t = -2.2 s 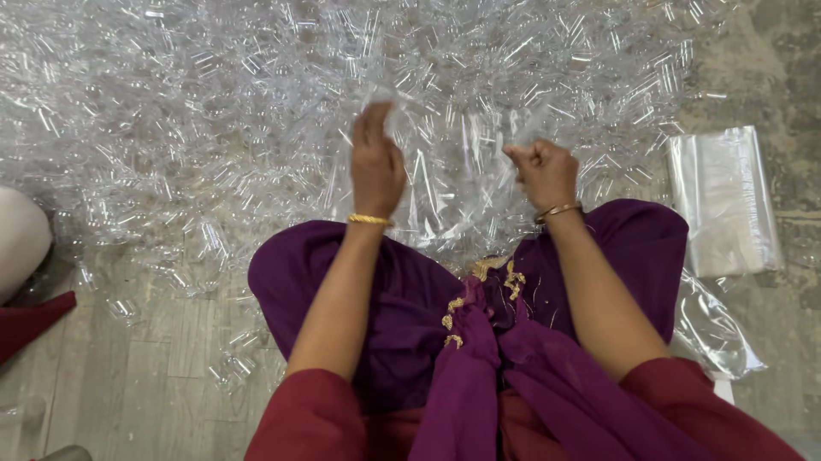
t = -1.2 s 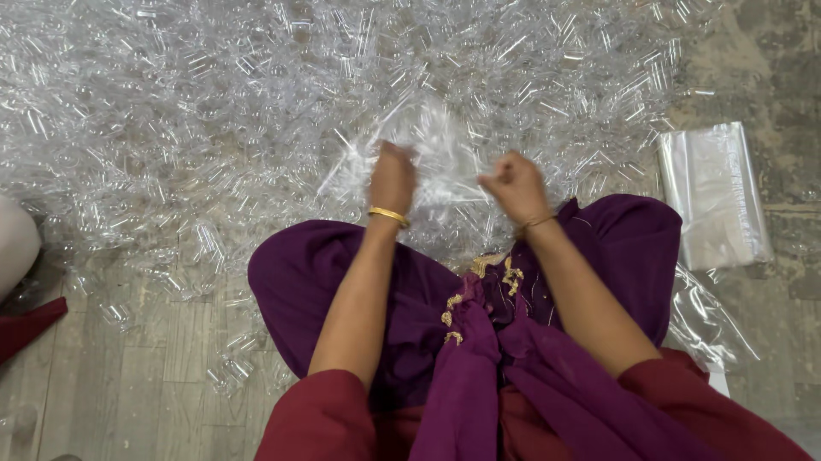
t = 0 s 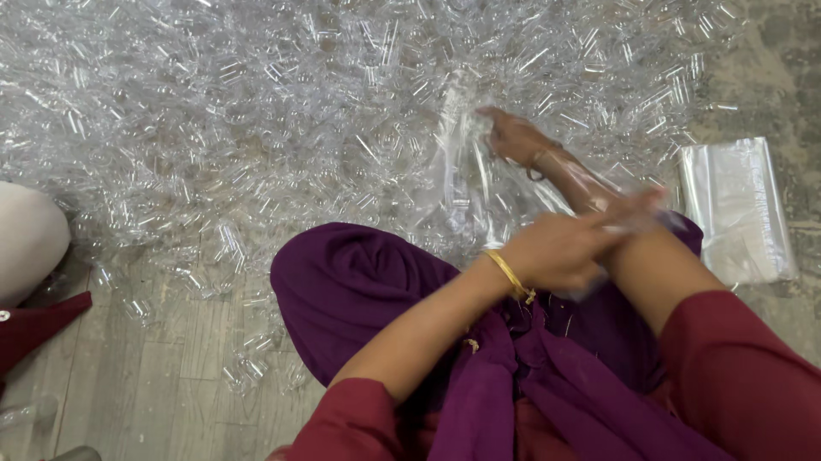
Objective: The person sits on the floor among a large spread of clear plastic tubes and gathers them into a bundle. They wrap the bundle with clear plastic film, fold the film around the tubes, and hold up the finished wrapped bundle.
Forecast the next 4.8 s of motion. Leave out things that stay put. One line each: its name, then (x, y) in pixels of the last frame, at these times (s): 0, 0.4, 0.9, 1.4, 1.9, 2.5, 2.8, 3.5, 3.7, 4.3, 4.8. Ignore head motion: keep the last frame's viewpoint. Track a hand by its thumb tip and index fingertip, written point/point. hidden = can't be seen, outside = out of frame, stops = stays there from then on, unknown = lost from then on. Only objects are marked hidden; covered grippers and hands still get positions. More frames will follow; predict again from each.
clear plastic bag: (526, 186) (604, 239) (547, 226) (443, 237) (359, 392) stops
bundle of clear plastic tubes: hidden hidden hidden hidden hidden hidden hidden (402, 135) (395, 161) (450, 167) (436, 156)
left hand: (603, 268)/(667, 212) (611, 217)/(624, 191) (457, 86)/(449, 95) (367, 125)/(349, 97) (280, 132)/(252, 109) (299, 207)/(251, 196) (384, 134)/(347, 93) (425, 156)/(394, 96) (415, 164)/(388, 133) (459, 189)/(442, 155) (443, 169)/(425, 143)
right hand: (480, 137)/(477, 108) (494, 135)/(518, 84) (442, 213)/(423, 201) (465, 291)/(422, 270) (679, 165)/(662, 161) (636, 100)/(649, 96) (516, 138)/(534, 101) (542, 166)/(554, 126) (540, 169)/(546, 130) (480, 172)/(456, 129) (508, 181)/(505, 173)

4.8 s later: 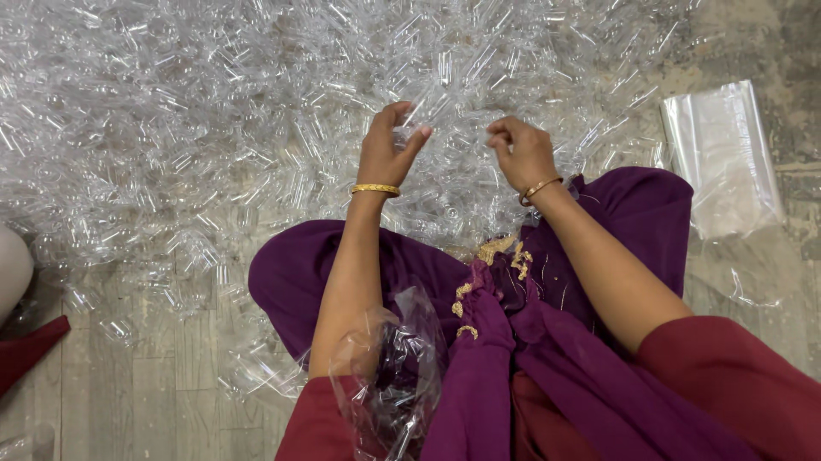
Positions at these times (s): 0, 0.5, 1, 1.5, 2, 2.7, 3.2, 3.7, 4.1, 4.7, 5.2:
bundle of clear plastic tubes: (421, 115) (435, 129) (392, 117) (409, 98) (378, 114) (378, 113) (415, 89) (377, 69) (404, 84) (434, 86) (459, 76)
left hand: (430, 129)/(408, 102) (440, 154)/(422, 125) (397, 148)/(374, 122) (407, 145)/(387, 114) (372, 155)/(350, 125) (365, 156)/(352, 117) (391, 152)/(374, 108) (407, 110)/(391, 74) (428, 126)/(401, 76) (446, 158)/(418, 83) (447, 171)/(432, 95)
right hand: (498, 135)/(494, 127) (475, 99)/(468, 90) (448, 125)/(446, 108) (468, 61)/(456, 52) (464, 66)/(460, 58) (470, 92)/(476, 71) (488, 65)/(481, 33) (504, 131)/(479, 116) (438, 151)/(442, 128) (449, 170)/(440, 138) (457, 144)/(474, 86)

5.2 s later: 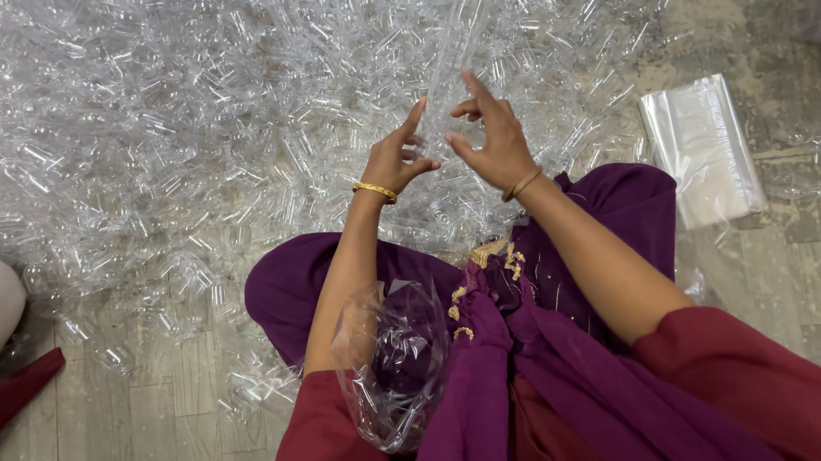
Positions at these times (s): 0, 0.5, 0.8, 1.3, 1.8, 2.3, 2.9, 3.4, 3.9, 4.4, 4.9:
clear plastic bag: (391, 362) (391, 362) (391, 362) (368, 328) (385, 192) (515, 177) (638, 256) (611, 229) stops
bundle of clear plastic tubes: (449, 70) (462, 71) (464, 68) (543, 103) (535, 191) (452, 192) (539, 197) (540, 240) stops
left hand: (441, 170)/(421, 97) (437, 172)/(425, 100) (463, 96)/(429, 23) (415, 265)/(412, 213) (477, 126)/(476, 104) (760, 200)/(765, 194) (634, 262)/(672, 204) (426, 178)/(458, 147) (361, 183)/(333, 144) (352, 181)/(339, 141) (366, 135)/(333, 122)
right hand: (449, 142)/(462, 85) (493, 88)/(497, 33) (445, 127)/(459, 61) (569, 152)/(574, 100) (607, 179)/(566, 144) (490, 249)/(466, 208) (582, 269)/(573, 244) (741, 353)/(736, 346) (433, 165)/(430, 109) (459, 173)/(456, 130) (499, 142)/(502, 113)

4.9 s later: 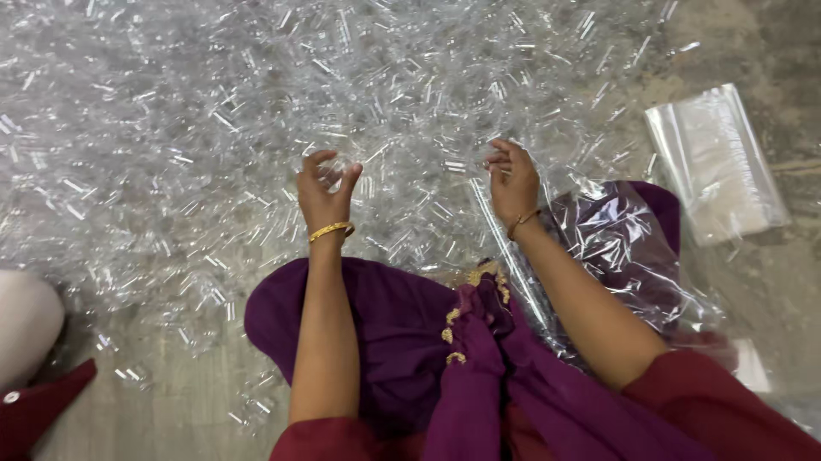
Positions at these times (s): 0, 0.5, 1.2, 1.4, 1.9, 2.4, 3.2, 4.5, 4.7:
bundle of clear plastic tubes: (333, 173) (413, 179) (388, 164) (376, 171) (408, 157) (411, 148) (405, 143) (410, 134) (426, 132)
left hand: (359, 165)/(328, 153) (427, 196)/(404, 151) (404, 170)/(388, 150) (386, 179)/(369, 151) (408, 174)/(401, 143) (408, 171)/(398, 148) (402, 181)/(385, 144) (393, 182)/(381, 143) (396, 185)/(385, 147)
right hand: (495, 165)/(496, 137) (463, 159)/(459, 136) (437, 167)/(433, 154) (443, 159)/(438, 148) (442, 139)/(432, 130) (443, 142)/(423, 117) (451, 126)/(445, 108) (501, 100)/(509, 79) (478, 97)/(475, 85)

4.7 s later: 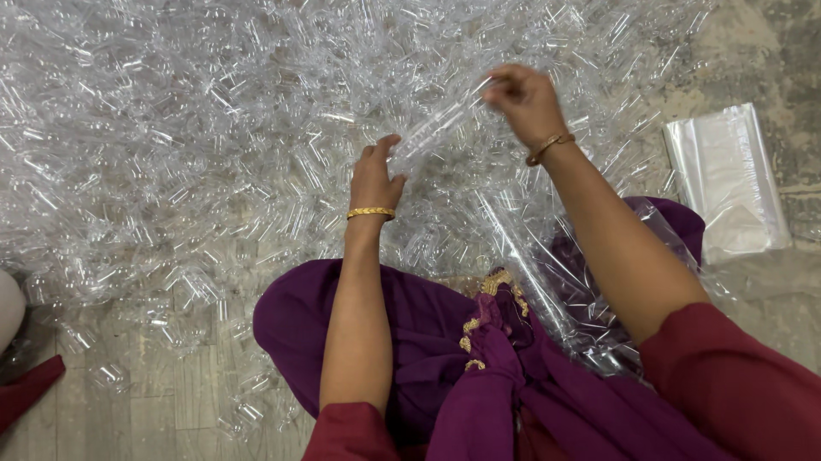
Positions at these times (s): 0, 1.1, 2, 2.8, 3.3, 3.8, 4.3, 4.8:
bundle of clear plastic tubes: (439, 124) (425, 109) (408, 112) (447, 72) (468, 80) (479, 91) (486, 98) (615, 123)
left hand: (403, 178)/(395, 137) (386, 181)/(378, 139) (371, 176)/(359, 136) (430, 158)/(410, 115) (437, 169)/(421, 128) (437, 177)/(425, 133) (435, 179)/(423, 136) (557, 150)/(562, 132)
right hand: (496, 91)/(494, 79) (479, 68)/(473, 50) (438, 95)/(450, 72) (514, 95)/(513, 66) (446, 194)/(444, 149) (469, 159)/(504, 101) (526, 110)/(562, 55) (596, 183)/(625, 136)

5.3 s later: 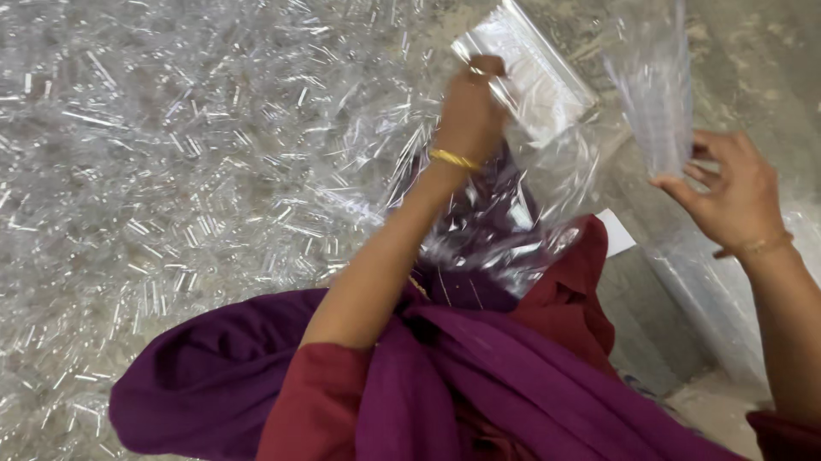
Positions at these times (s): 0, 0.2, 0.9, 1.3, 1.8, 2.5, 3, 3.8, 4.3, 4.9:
clear plastic bag: (475, 205) (462, 196) (472, 166) (470, 167) (467, 164) (438, 185) stops
bundle of clear plastic tubes: (654, 96) (679, 169) (650, 177) (579, 177) (428, 193) (390, 213) stops
short bundle of clear plastic tubes: hidden hidden hidden hidden hidden hidden (204, 208) (244, 185) (264, 159) (246, 155)
left hand: (499, 102)/(503, 70) (586, 233)/(593, 216) (533, 95)/(554, 76) (574, 124)/(616, 73) (676, 109)/(669, 65) (306, 215)/(282, 189) (187, 218)/(183, 188) (243, 175)/(233, 168) (283, 181)/(235, 147) (266, 188)/(235, 176)
right hand: (655, 183)/(688, 142) (692, 221)/(720, 189) (680, 221)/(693, 180) (645, 192)/(645, 158) (509, 199)/(484, 156) (413, 52)/(400, 26) (363, 148)/(354, 129) (325, 171)/(288, 174) (260, 116)/(267, 131) (250, 102)/(232, 104)

